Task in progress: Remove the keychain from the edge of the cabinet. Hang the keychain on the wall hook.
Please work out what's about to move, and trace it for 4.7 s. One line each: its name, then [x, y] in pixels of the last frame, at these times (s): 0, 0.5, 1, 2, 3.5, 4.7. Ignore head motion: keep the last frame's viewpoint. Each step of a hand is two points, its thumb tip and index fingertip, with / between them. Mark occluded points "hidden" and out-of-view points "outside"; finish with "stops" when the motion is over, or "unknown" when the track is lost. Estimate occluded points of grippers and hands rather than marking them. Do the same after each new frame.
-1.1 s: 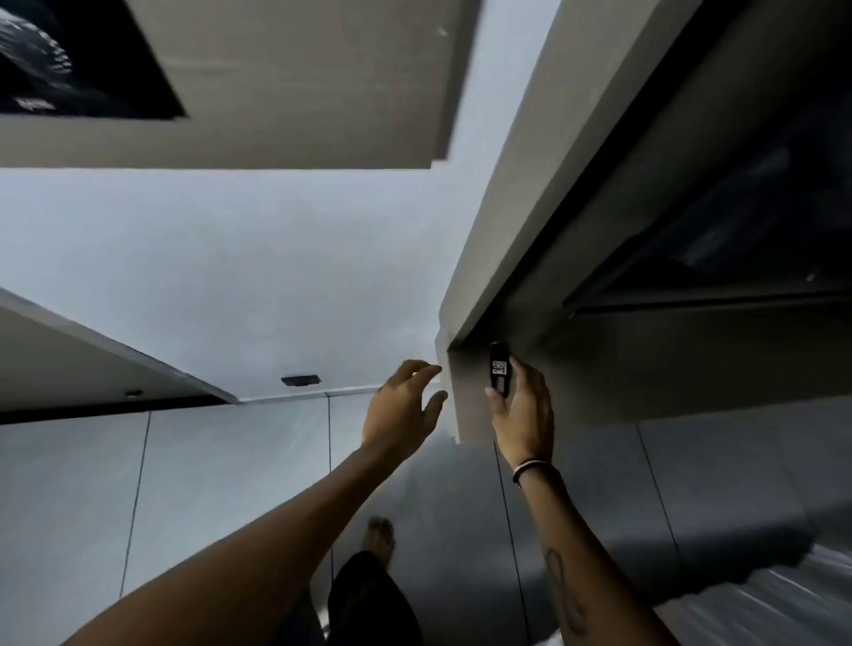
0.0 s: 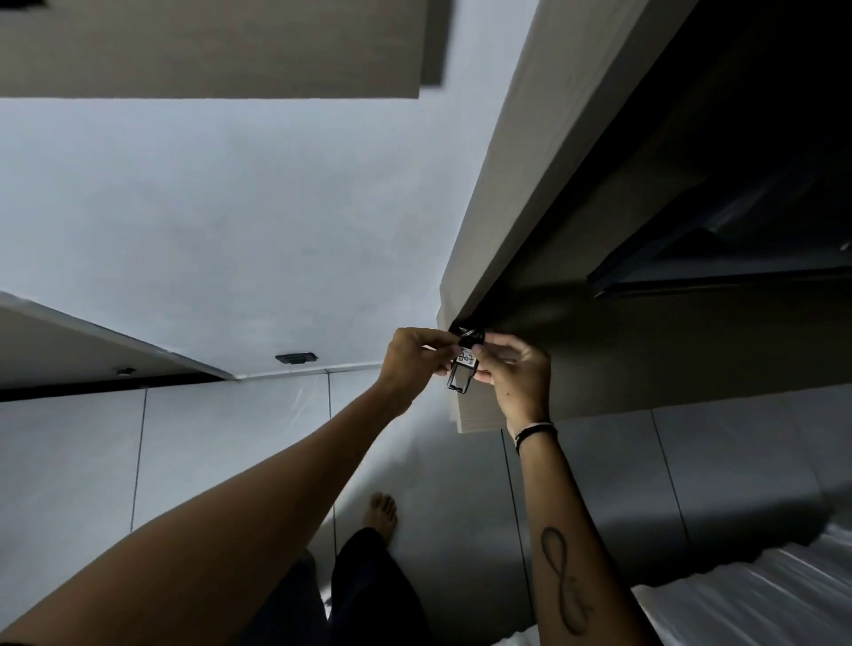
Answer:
black keychain with white label: [465, 361] [277, 316] outside hidden hidden outside
left hand: [452, 354]/[456, 349] [262, 309]/[260, 299] outside unknown
right hand: [477, 349]/[481, 340] [294, 302]/[299, 290] outside unknown

